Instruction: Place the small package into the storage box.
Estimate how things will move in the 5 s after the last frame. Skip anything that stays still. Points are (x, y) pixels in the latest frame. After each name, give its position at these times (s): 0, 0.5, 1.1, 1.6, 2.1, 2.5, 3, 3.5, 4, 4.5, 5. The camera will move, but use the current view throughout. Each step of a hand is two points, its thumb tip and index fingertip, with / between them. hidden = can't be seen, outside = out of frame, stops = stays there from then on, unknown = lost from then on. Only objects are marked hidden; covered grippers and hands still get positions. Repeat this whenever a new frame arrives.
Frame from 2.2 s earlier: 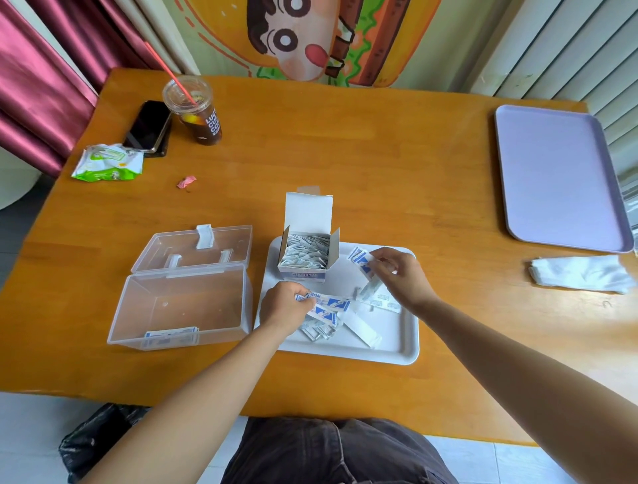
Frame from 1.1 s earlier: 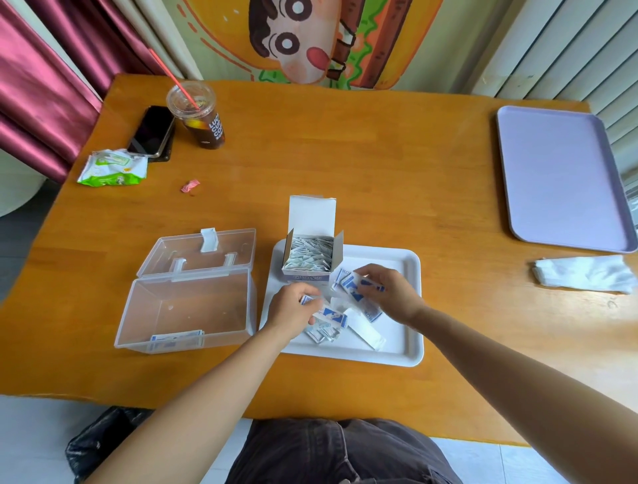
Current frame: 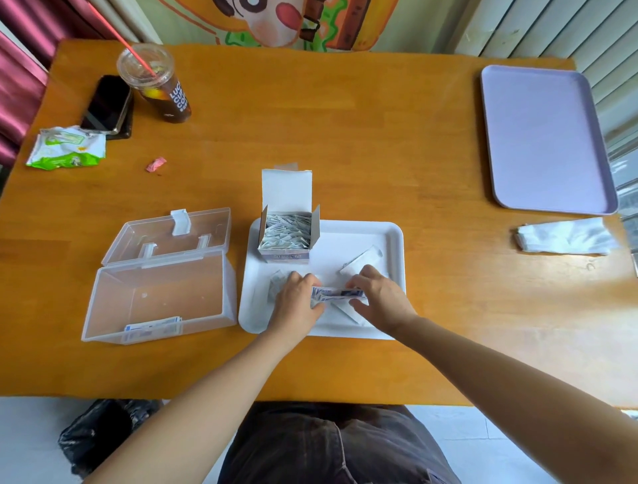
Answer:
stack of blue-and-white bandage packets: (336, 294) (334, 292) (157, 264) (149, 330) (144, 330) (149, 328) (145, 332) (154, 333) (152, 324) stops
left hand: (324, 298)/(319, 282) (321, 292)/(322, 294) (123, 270)/(129, 271) (103, 323)/(98, 316) (106, 325)/(99, 316) (106, 325)/(101, 316) (106, 325)/(100, 316) (107, 325)/(100, 316) (88, 321)/(72, 312) (270, 318)/(282, 313) (253, 298)/(263, 295)
right hand: (353, 298)/(350, 287) (351, 289)/(349, 288) (183, 260)/(186, 267) (163, 319)/(160, 311) (159, 320)/(148, 320) (157, 332)/(156, 324) (148, 324)/(145, 315) (176, 319)/(173, 315) (168, 302)/(158, 303) (322, 296)/(309, 299) (300, 291)/(296, 296)

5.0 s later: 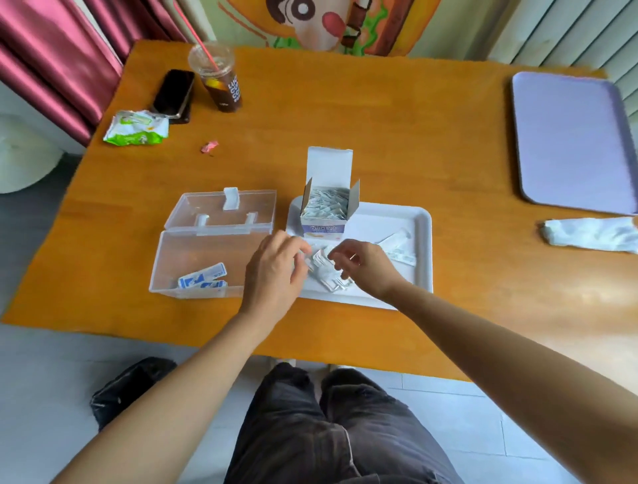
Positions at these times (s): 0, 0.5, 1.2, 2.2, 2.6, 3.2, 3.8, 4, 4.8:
bunch of white bandage packets: (328, 270) (328, 270) (328, 270) (328, 270) (328, 270) (328, 270) (341, 272) (343, 272) (337, 270)
left hand: (296, 253)/(304, 251) (158, 264)/(144, 257) (160, 268)/(154, 265) (157, 262)/(149, 254) (284, 270)/(294, 266) (331, 281)/(333, 246) (339, 277)/(336, 254) stops
right hand: (335, 255)/(331, 260) (228, 249)/(221, 250) (201, 270)/(205, 267) (205, 263)/(198, 264) (314, 260)/(300, 264) (365, 283)/(373, 268) (336, 263)/(343, 262) (337, 262)/(343, 260) (337, 276)/(341, 259)

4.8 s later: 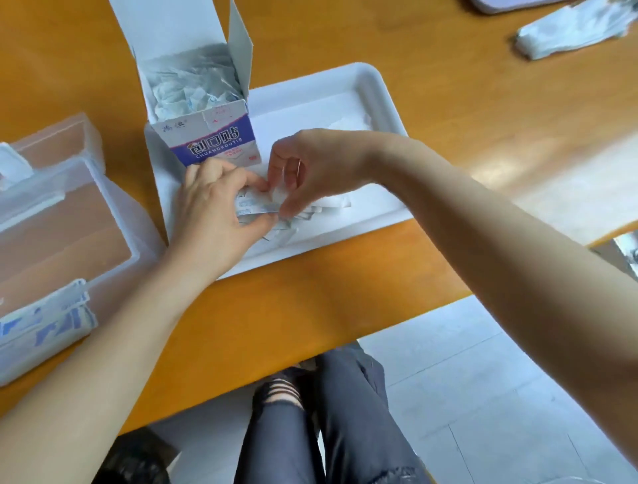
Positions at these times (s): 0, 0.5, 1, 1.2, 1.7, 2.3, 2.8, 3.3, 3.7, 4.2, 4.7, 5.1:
bunch of white bandage packets: (274, 207) (271, 214) (276, 215) (276, 215) (277, 218) (279, 216) (282, 213) (284, 215) (278, 213) (279, 210) (288, 196) (287, 179)
left hand: (281, 215)/(265, 185) (267, 220)/(261, 188) (261, 218)/(264, 186) (255, 218)/(264, 185) (262, 218)/(261, 184) (263, 212)/(265, 180) (268, 213)/(260, 183) (258, 213)/(258, 181) (249, 213)/(250, 180) (254, 210)/(253, 182) (266, 207)/(250, 188) (269, 195)/(260, 178)
right hand: (278, 215)/(273, 188) (289, 218)/(284, 193) (288, 228)/(281, 196) (291, 225)/(281, 195) (288, 228)/(281, 197) (290, 229)/(281, 194) (294, 223)/(290, 175) (309, 211)/(320, 170) (331, 168)/(334, 176) (307, 145)/(305, 149) (292, 174)/(292, 181) (298, 175)/(302, 173)

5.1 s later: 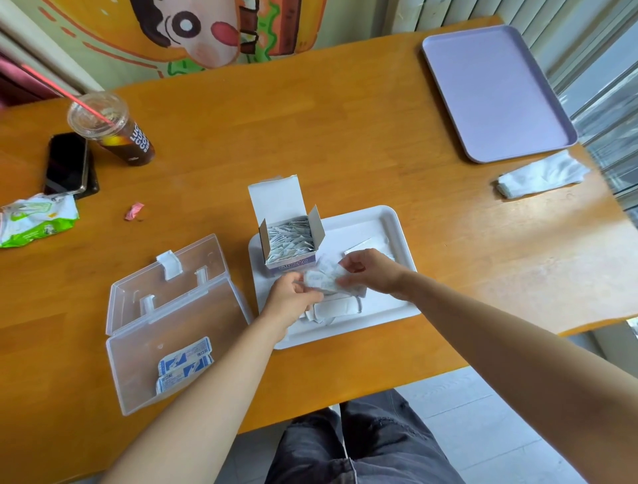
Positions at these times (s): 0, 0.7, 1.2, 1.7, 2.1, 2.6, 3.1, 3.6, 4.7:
bunch of white bandage packets: (332, 282) (339, 280) (344, 281) (340, 282) (325, 286) (332, 284) (339, 277) (336, 286) (310, 289)
left hand: (322, 296)/(316, 283) (316, 292)/(321, 288) (307, 294)/(324, 290) (335, 280)/(328, 285) (317, 285)/(316, 285) (324, 284)/(318, 284) (332, 283)/(332, 278) (332, 271)/(331, 285) (305, 277)/(322, 280)
right hand: (339, 284)/(341, 279) (343, 279)/(340, 283) (360, 268)/(368, 269) (358, 271)/(359, 266) (366, 271)/(361, 241) (356, 244)/(369, 251) (347, 273)/(368, 271) (332, 288)/(346, 278) (342, 275)/(342, 266)

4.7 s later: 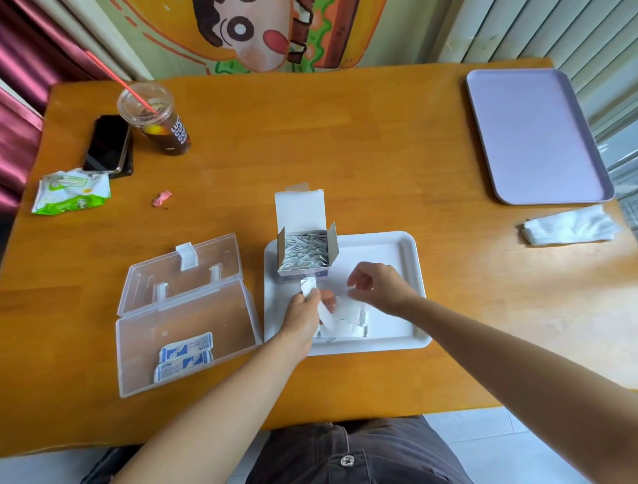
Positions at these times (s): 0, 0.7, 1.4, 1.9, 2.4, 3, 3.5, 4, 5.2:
bunch of white bandage packets: (318, 303) (330, 297) (296, 308) (301, 321) (297, 318) (312, 310) (336, 289) (294, 302) (326, 293)
blue-and-white bandage packet: hidden hidden (337, 309) (337, 309) (351, 297) (365, 296) (377, 294) (382, 270) (382, 270)
left hand: (315, 291)/(331, 296) (332, 283)/(333, 297) (302, 306)/(307, 302) (306, 322)/(314, 316) (307, 317)/(316, 313) (336, 309)/(327, 311) (362, 287)/(343, 291) (303, 298)/(312, 307) (344, 298)/(340, 300)
right hand: (351, 295)/(352, 286) (353, 299)/(363, 296) (340, 327)/(350, 297) (342, 330)/(348, 307) (354, 296)/(356, 297) (366, 297)/(367, 289) (367, 296)/(369, 294) (337, 322)/(337, 299) (352, 296)/(355, 294)

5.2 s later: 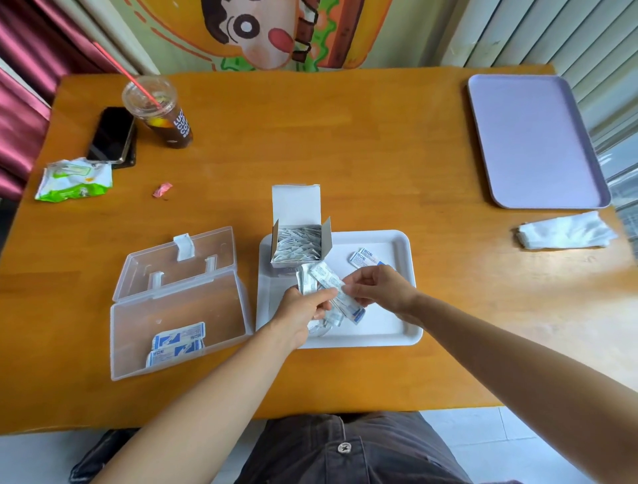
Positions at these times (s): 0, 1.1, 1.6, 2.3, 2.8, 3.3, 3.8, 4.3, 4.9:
bunch of white bandage packets: (318, 287) (321, 292) (322, 294) (334, 294) (329, 295) (320, 300) (319, 304) (348, 291) (359, 301)
blue-and-white bandage packet: (348, 307) (358, 309) (374, 305) (376, 304) (373, 286) (367, 261) stops
left hand: (336, 293)/(331, 295) (327, 286)/(321, 289) (321, 284)/(316, 286) (334, 286)/(332, 283) (322, 287)/(323, 286) (320, 293)/(318, 296) (325, 281)/(333, 284) (349, 285)/(345, 280) (342, 299)/(347, 291)
right hand: (343, 291)/(346, 289) (359, 316)/(354, 305) (371, 316)/(364, 303) (372, 298)/(368, 307) (370, 288)/(379, 298) (360, 265)/(360, 255) (319, 310)/(324, 295) (353, 296)/(361, 298) (373, 307)/(377, 292)

